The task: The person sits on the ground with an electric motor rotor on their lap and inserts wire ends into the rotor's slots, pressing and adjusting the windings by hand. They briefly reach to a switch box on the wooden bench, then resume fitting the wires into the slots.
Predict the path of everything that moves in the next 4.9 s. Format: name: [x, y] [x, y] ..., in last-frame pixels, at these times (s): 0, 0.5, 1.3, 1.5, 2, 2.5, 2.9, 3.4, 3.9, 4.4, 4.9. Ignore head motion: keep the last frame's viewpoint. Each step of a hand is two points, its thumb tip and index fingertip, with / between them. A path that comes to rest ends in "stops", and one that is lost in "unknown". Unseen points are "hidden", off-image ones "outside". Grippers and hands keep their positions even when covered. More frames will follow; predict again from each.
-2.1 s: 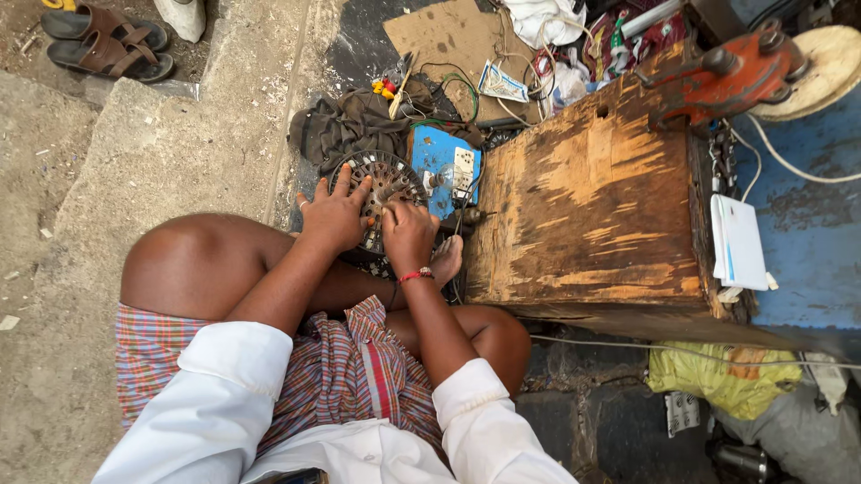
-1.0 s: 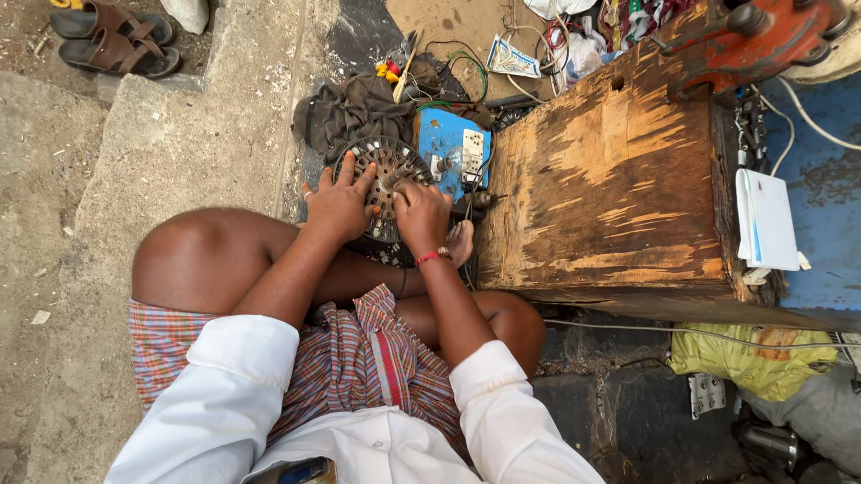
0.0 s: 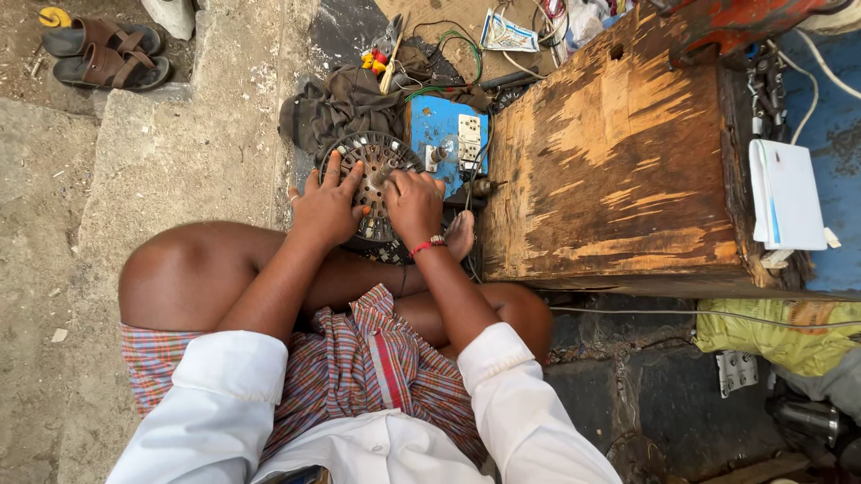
left hand: [366, 213]/[361, 164] [371, 206]/[364, 157] [371, 203]/[366, 150] [375, 211]/[366, 152] [374, 211]/[367, 151] [371, 211]/[366, 150] [382, 210]/[375, 157] [404, 171]/[394, 155] [399, 176]/[393, 166] [386, 185]/[394, 145] [381, 210]/[376, 147]
right hand: [388, 186]/[389, 185] [391, 180]/[392, 175] [401, 164]/[402, 163] [398, 168]/[399, 165] [396, 172]/[398, 171] [394, 173]/[398, 167] [412, 167]/[412, 164] [424, 164]/[425, 162] [425, 164]/[426, 161] [404, 176]/[408, 173] [400, 177]/[402, 175]

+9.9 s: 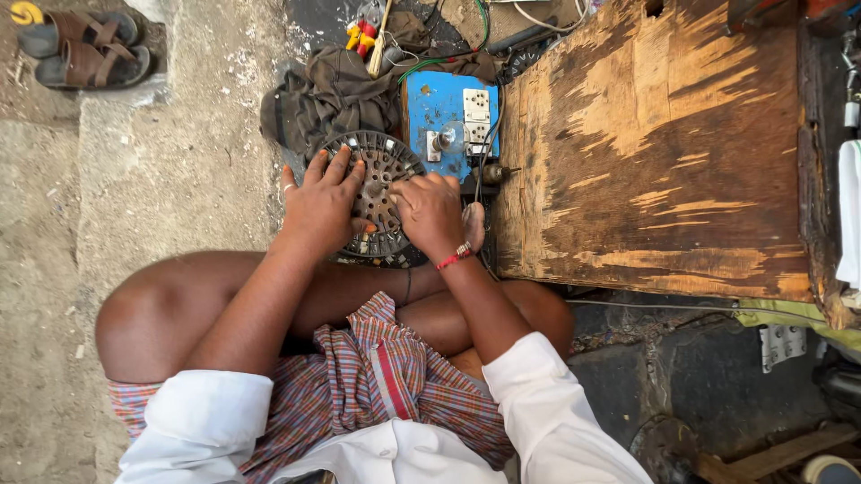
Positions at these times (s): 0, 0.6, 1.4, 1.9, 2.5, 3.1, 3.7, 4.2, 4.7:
round slotted metal motor core with shaft: [370, 190] [370, 190] [370, 190] [370, 190] [381, 189] [456, 187] [426, 191] [383, 192] [370, 202]
small thin metal strip: hidden hidden hidden hidden [459, 185] [500, 165] [478, 172] [474, 178] [423, 209]
left hand: [367, 231]/[357, 162] [367, 232]/[359, 161] [369, 231]/[360, 160] [369, 231]/[360, 161] [382, 200]/[380, 172] [456, 216]/[454, 188] [415, 212]/[435, 184] [395, 198]/[393, 180] [422, 218]/[425, 201]
right hand: [392, 187]/[391, 181] [397, 188]/[393, 180] [391, 184]/[391, 177] [392, 181]/[392, 175] [463, 190]/[461, 186] [506, 172]/[506, 168] [488, 175]/[488, 170] [482, 184]/[478, 179] [432, 211]/[425, 206]

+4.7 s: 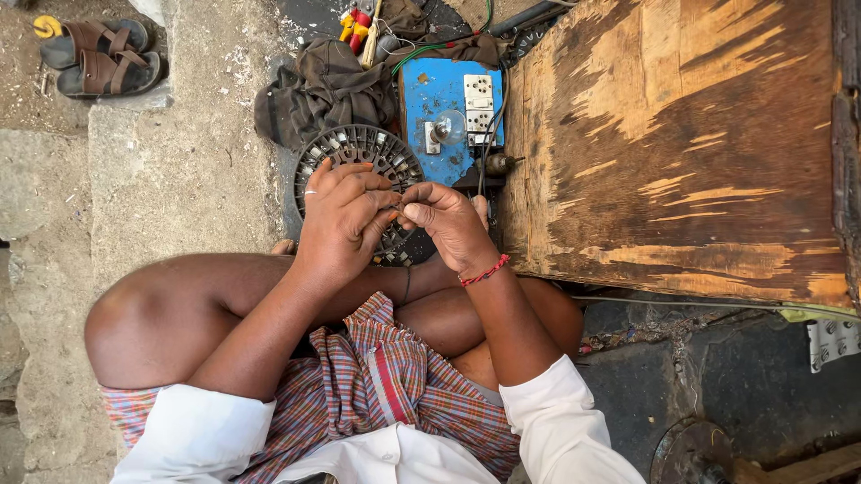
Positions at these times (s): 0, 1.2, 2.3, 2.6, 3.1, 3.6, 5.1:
small thin metal strip: [400, 206] hidden [320, 190] stops
left hand: [395, 215]/[396, 197] [338, 208]/[333, 210] [305, 204]/[302, 207] [299, 205]/[297, 208] [301, 203]/[298, 210] stops
right hand: [414, 206]/[406, 201] [612, 302]/[633, 290] outside outside outside outside outside

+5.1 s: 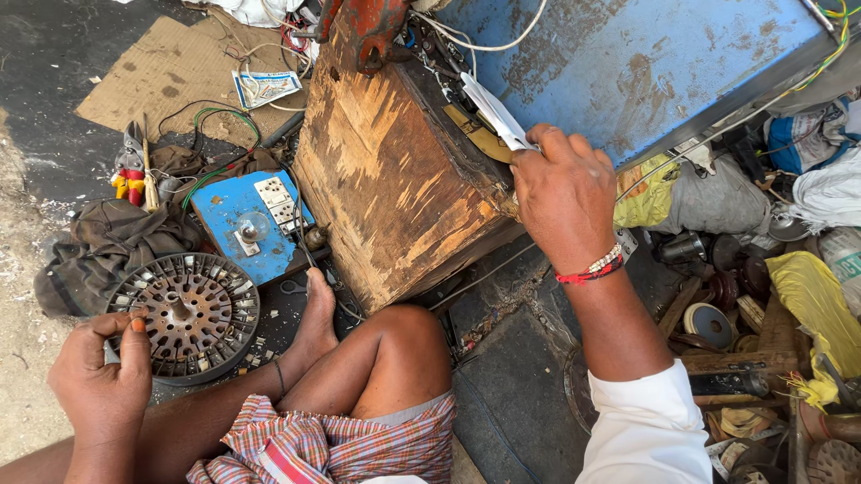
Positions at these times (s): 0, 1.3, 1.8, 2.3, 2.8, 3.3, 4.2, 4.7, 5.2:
small white paper notebook: [496, 113] [506, 103] [509, 106] [501, 101] [507, 106] [530, 111] [531, 97] [481, 113] [411, 232]
right hand: [515, 167]/[517, 160] [507, 168]/[519, 161] [512, 172]/[518, 163] [498, 169]/[509, 152] [499, 167]/[508, 149] [527, 181]/[539, 161] [527, 176]/[551, 143] [483, 200]/[520, 153] [411, 290]/[420, 268]

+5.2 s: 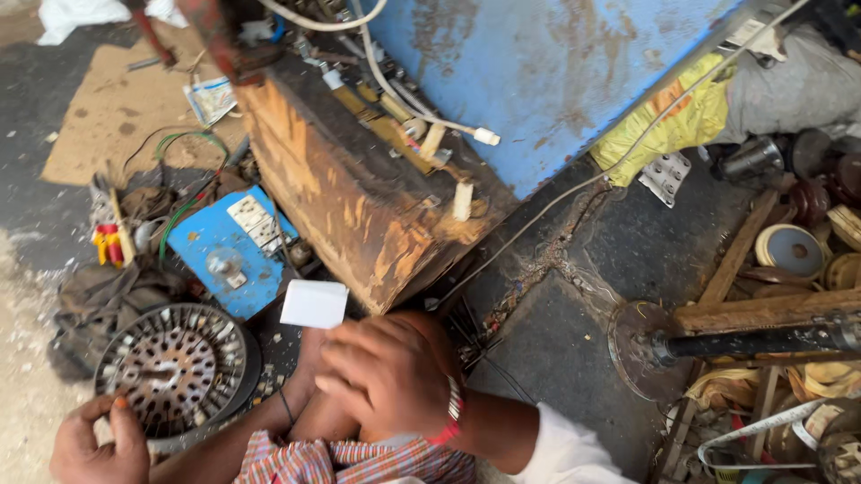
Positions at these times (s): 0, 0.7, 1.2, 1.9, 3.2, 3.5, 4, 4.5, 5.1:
small white paper notebook: [313, 304] [255, 370] [265, 361] [271, 363] [455, 105] [468, 114] stops
small thin metal strip: hidden hidden hidden hidden hidden hidden hidden [123, 408] [169, 365]
left hand: [117, 412]/[116, 416] [70, 433]/[70, 444] [75, 422]/[78, 431] [108, 415]/[112, 421] [87, 439]/[91, 443] [83, 439]/[87, 448] [95, 435]/[89, 434] [117, 421]/[122, 416] [114, 412]/[80, 407]
right hand: [321, 380]/[329, 349] [270, 365]/[255, 346] [267, 360]/[259, 329] [267, 331]/[270, 331] [466, 176]/[502, 173] [496, 171]/[540, 153] [370, 296]/[389, 280] [145, 404]/[137, 390] [179, 360]/[180, 355]

